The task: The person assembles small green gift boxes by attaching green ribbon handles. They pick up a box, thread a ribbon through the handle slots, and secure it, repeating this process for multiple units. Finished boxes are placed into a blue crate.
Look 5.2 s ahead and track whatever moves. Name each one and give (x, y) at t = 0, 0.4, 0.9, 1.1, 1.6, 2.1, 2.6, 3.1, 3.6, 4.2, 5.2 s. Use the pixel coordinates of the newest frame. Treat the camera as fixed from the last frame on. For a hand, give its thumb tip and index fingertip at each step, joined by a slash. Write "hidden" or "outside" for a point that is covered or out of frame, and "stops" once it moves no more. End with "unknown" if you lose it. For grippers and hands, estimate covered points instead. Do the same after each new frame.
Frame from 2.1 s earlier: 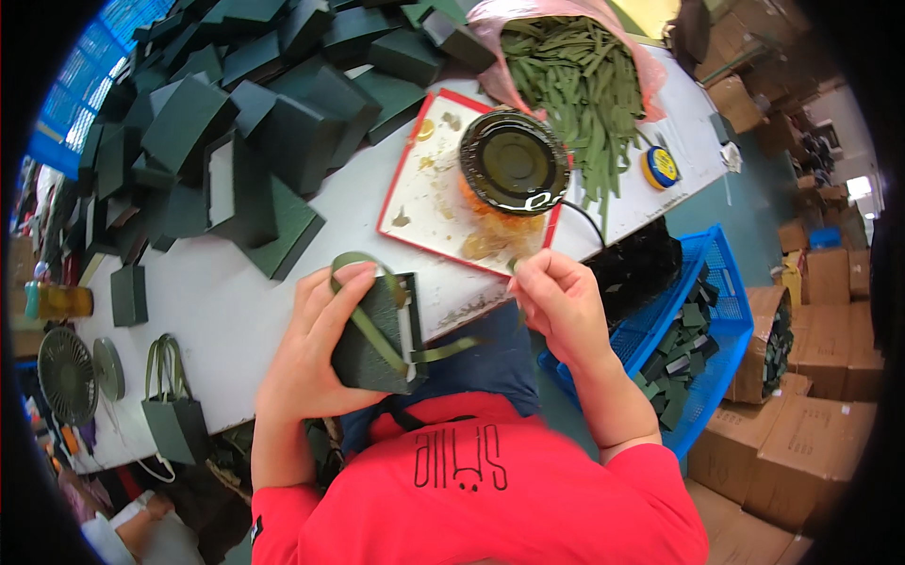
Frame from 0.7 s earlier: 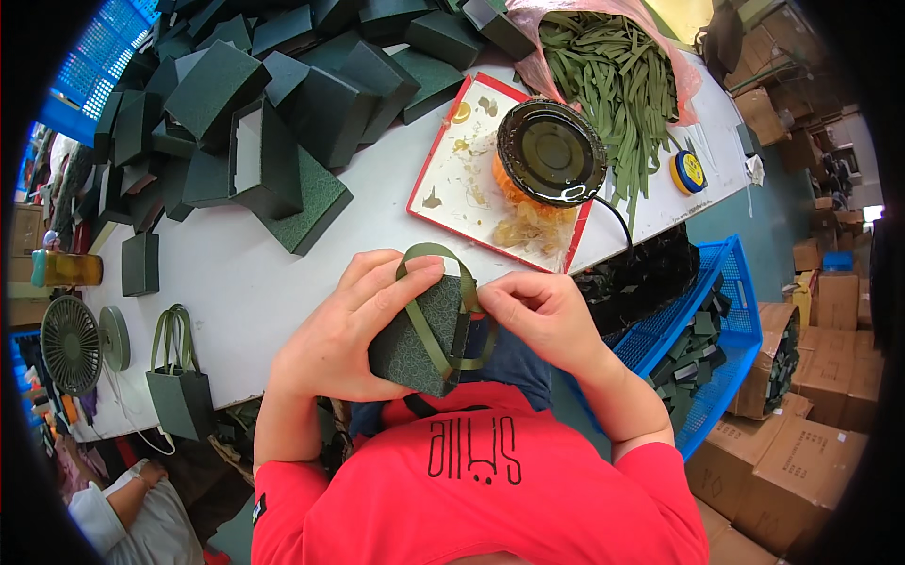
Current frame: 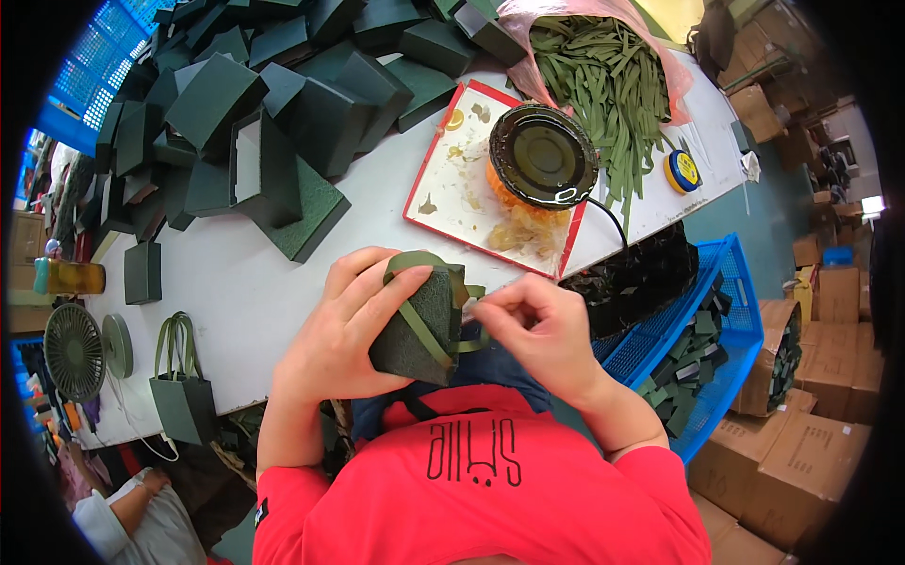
dark green gift box: (419, 325) (427, 327) (419, 313) (426, 315) (423, 311) (397, 308) (184, 348) (169, 407) stops
olive green ribbon: (482, 336) (475, 277) (475, 274) (474, 263) (474, 262) (480, 253) (217, 268) (163, 337) hidden hidden hidden
dark green gift box: (264, 169) (264, 169) (264, 169) (264, 169) (264, 169) (264, 169) (264, 169) (264, 169) (263, 154) (353, 294) (379, 292)
left hand: (410, 356)/(427, 272) (412, 360)/(435, 289) (413, 347)/(420, 272) (420, 347)/(431, 281) (420, 342)/(422, 280) (415, 342)/(384, 260) (239, 359)/(128, 331) (192, 358)/(135, 329) (299, 178)/(223, 136) (328, 286)/(329, 224) (386, 327)/(380, 238)
right hand: (479, 313)/(489, 310) (472, 307)/(480, 311) (468, 305)/(473, 301) (463, 297)/(469, 293) (458, 303)/(464, 299) (495, 292)/(487, 280) (550, 283)/(541, 277) (539, 289)/(539, 285) (553, 292)/(553, 278) (647, 226)/(646, 216) (588, 246)/(576, 241)

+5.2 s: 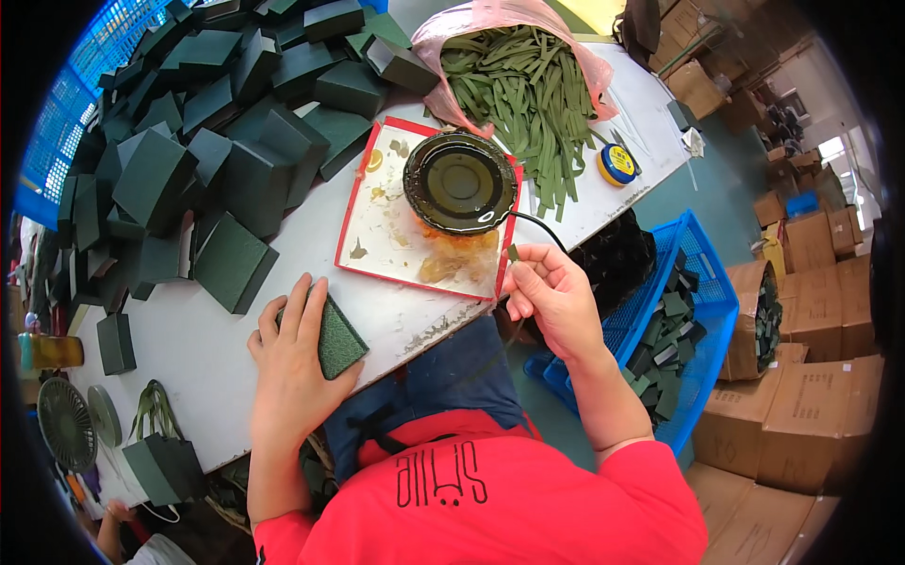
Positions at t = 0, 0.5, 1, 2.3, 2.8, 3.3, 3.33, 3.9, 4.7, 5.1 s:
dark green gift box: (328, 339) (330, 335) (331, 331) (373, 371) (364, 355) (325, 371) (326, 370) (346, 368) (349, 370) (364, 383)
olive green ribbon: (515, 318) (501, 302) (500, 251) hidden (420, 373) (446, 339) (447, 338) (440, 323) (442, 331) (418, 403)
left hand: (341, 371)/(319, 288) (348, 369)/(319, 286) (347, 368)/(307, 283) (377, 398)/(376, 311) (375, 395)/(359, 294) (345, 414)/(318, 320) (344, 414)/(316, 319) (362, 409)/(341, 317) (363, 411)/(345, 318) (371, 424)/(362, 318)
right hand: (520, 263)/(509, 258) (496, 231)/(491, 245) (501, 257)/(501, 266) (403, 393)/(419, 393) (416, 394)/(403, 409) (533, 285)/(505, 269) (534, 283)/(506, 268) (505, 245)/(489, 254) (497, 242)/(488, 260) (432, 341)/(431, 347)

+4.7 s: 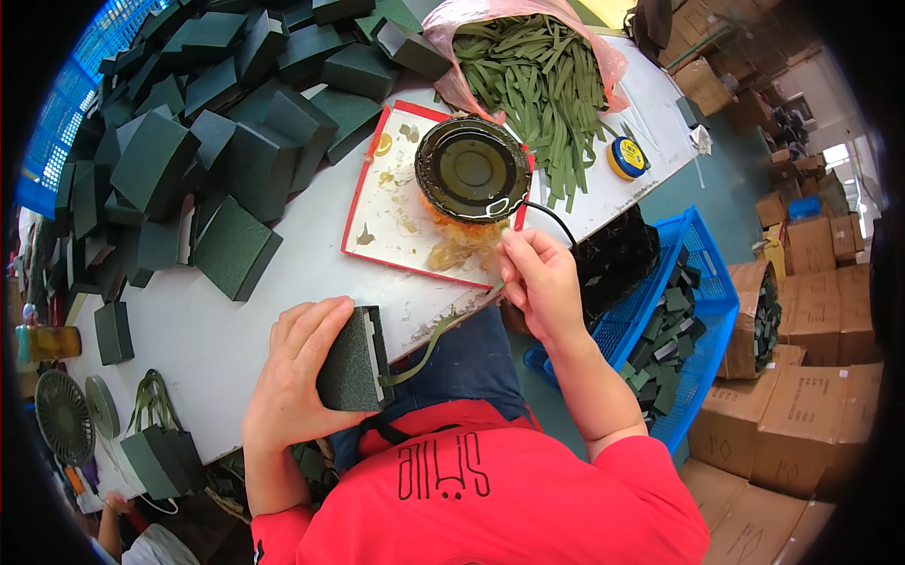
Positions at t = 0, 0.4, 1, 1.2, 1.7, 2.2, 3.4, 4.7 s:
dark green gift box: (353, 360) (370, 374) (376, 380) (378, 385) (369, 380) (371, 381) (348, 370) (295, 335)
olive green ribbon: (450, 321) (425, 395) (424, 405) (421, 404) (447, 354) (445, 358) (463, 337) (297, 236)
left hand: (367, 401)/(351, 306) (376, 416)/(371, 307) (383, 410)/(385, 315) (387, 413)/(391, 324) (374, 414)/(376, 316) (373, 416)/(375, 321) (370, 410)/(347, 306) (291, 325)/(281, 313)
right hand: (509, 232)/(499, 249) (442, 332)/(440, 337) (409, 347)/(427, 357) (409, 350)/(433, 357) (500, 273)/(475, 257) (486, 315)/(489, 314) (466, 338)/(457, 330) (525, 310)/(571, 311)

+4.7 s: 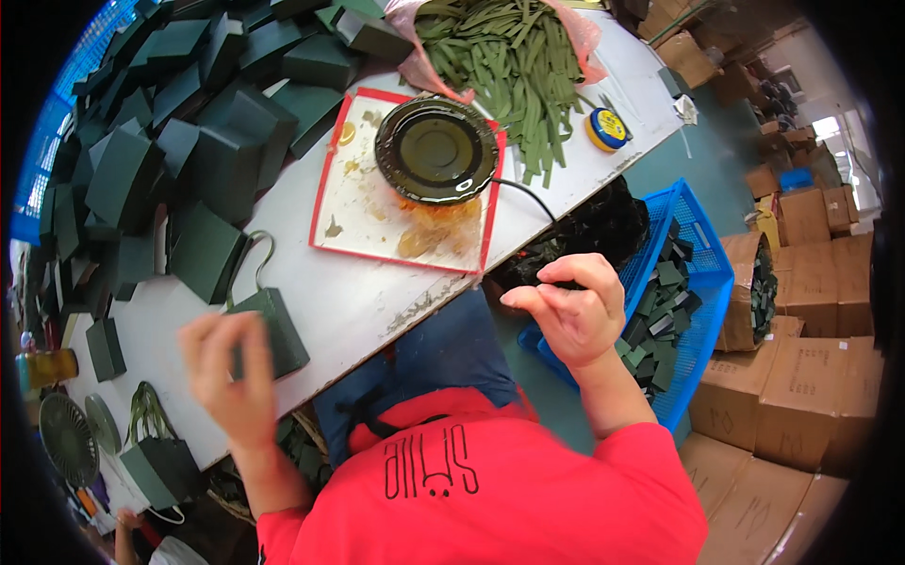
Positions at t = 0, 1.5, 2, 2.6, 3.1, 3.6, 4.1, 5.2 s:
dark green gift box: (269, 336) (262, 339) (212, 335) (249, 351) (276, 350) (289, 346) (285, 345) (300, 339)
olive green ribbon: (263, 236) (261, 237) (254, 284) (249, 338) (282, 345) (292, 343) stops
olive green ribbon: hidden hidden hidden hidden (531, 217) (507, 278) (504, 248) (487, 240)
left hand: (265, 326)/(252, 315) (232, 324)/(224, 305) (224, 369)/(203, 388) (275, 376)/(231, 303) (302, 385)/(268, 303) (317, 381)/(281, 304) (313, 379)/(269, 295) (328, 376)/(273, 288)
right hand: (502, 293)/(550, 292) (579, 161)/(582, 162) (567, 156)/(573, 159) (561, 200)/(554, 171) (559, 260)/(547, 238) (532, 255)/(481, 253) (512, 242)/(498, 242) (491, 244)/(490, 248)

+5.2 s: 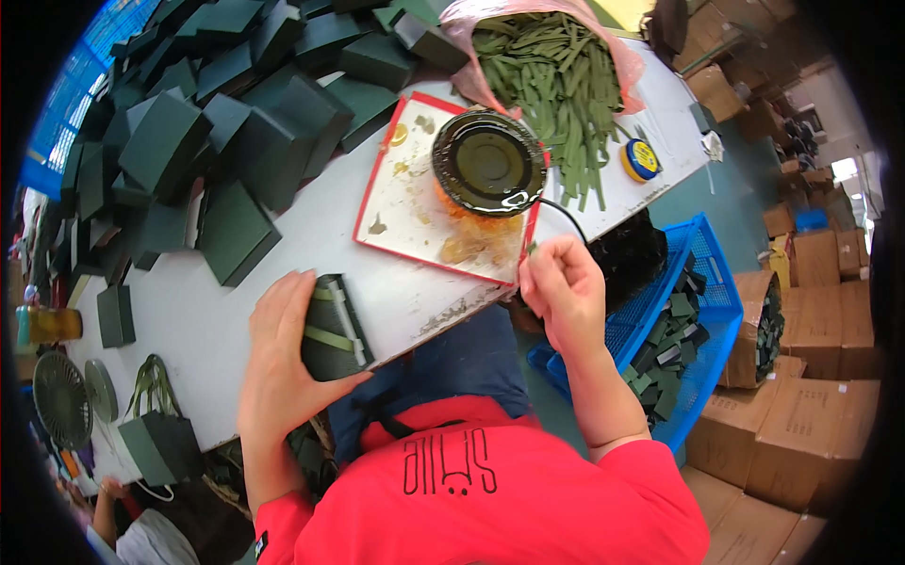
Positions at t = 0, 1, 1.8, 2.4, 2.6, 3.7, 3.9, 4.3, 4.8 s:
dark green gift box: (332, 329) (391, 355) (381, 346) (340, 353) (362, 352) (389, 352) (402, 364) (401, 371) (409, 368)
olive green ribbon: (325, 336) (391, 359) (371, 355) (329, 363) (354, 361) (386, 361) (393, 370) (396, 375) (411, 381)
olive green ribbon: (530, 254) hidden (455, 343) (473, 327) (489, 318) (502, 343) (493, 382) (483, 402) (472, 391)
left hand: (354, 370)/(313, 275) (398, 393)/(406, 294) (387, 387)/(383, 281) (357, 402)/(335, 297) (375, 398)/(360, 294) (401, 396)/(402, 292) (408, 404)/(413, 295) (412, 411)/(416, 300) (408, 408)/(426, 314)
right hand: (534, 258)/(532, 262) (411, 378)/(430, 388) (468, 341)/(430, 332) (557, 272)/(537, 262) (560, 252)/(542, 255) (528, 255)/(522, 266) (473, 325)/(476, 332) (440, 339)/(457, 348) (440, 337)/(457, 355)

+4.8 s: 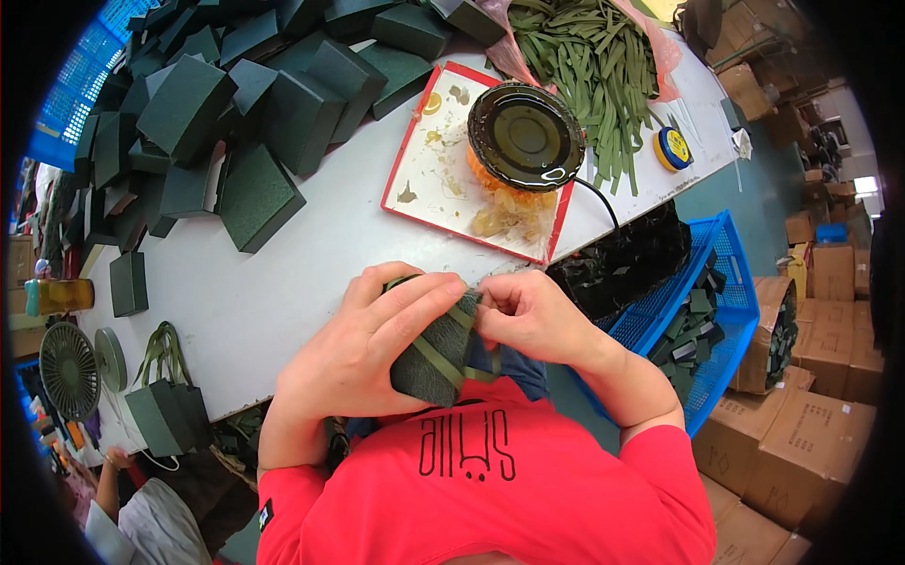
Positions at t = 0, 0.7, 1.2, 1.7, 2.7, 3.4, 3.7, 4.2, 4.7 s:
dark green gift box: (161, 418) (161, 418) (161, 418) (161, 418) (187, 467) hidden hidden hidden hidden
dark green gift box: (431, 343) (413, 337) (410, 346) (147, 415) (174, 465) hidden hidden hidden hidden
olive green ribbon: (433, 356) (406, 340) (418, 343) (138, 364) (127, 397) hidden hidden hidden hidden
olive green ribbon: (493, 370) (498, 332) (430, 306) (148, 354) (115, 382) hidden hidden hidden hidden
dark green gift box: (195, 415) (195, 415) (195, 415) (195, 415) (207, 453) hidden hidden hidden hidden
dark green gift box: (260, 198) (260, 198) (260, 198) (260, 198) (260, 198) (260, 198) (260, 198) (290, 251) (271, 280)
left hand: (427, 385)/(454, 287) (420, 387)/(422, 269) (421, 389)/(411, 285) (166, 405)/(105, 386) (207, 477)/(156, 472) (208, 446)/(203, 444) (250, 269)/(230, 242) (334, 279)/(307, 199) (283, 325)/(272, 250)
right hand: (465, 313)/(480, 332) (490, 282)/(487, 292) (490, 281)/(477, 290) (502, 285)/(497, 336) (230, 444)/(213, 423) (354, 394)/(350, 396) (426, 370)/(410, 375) (598, 261)/(589, 259) (636, 184)/(643, 184)

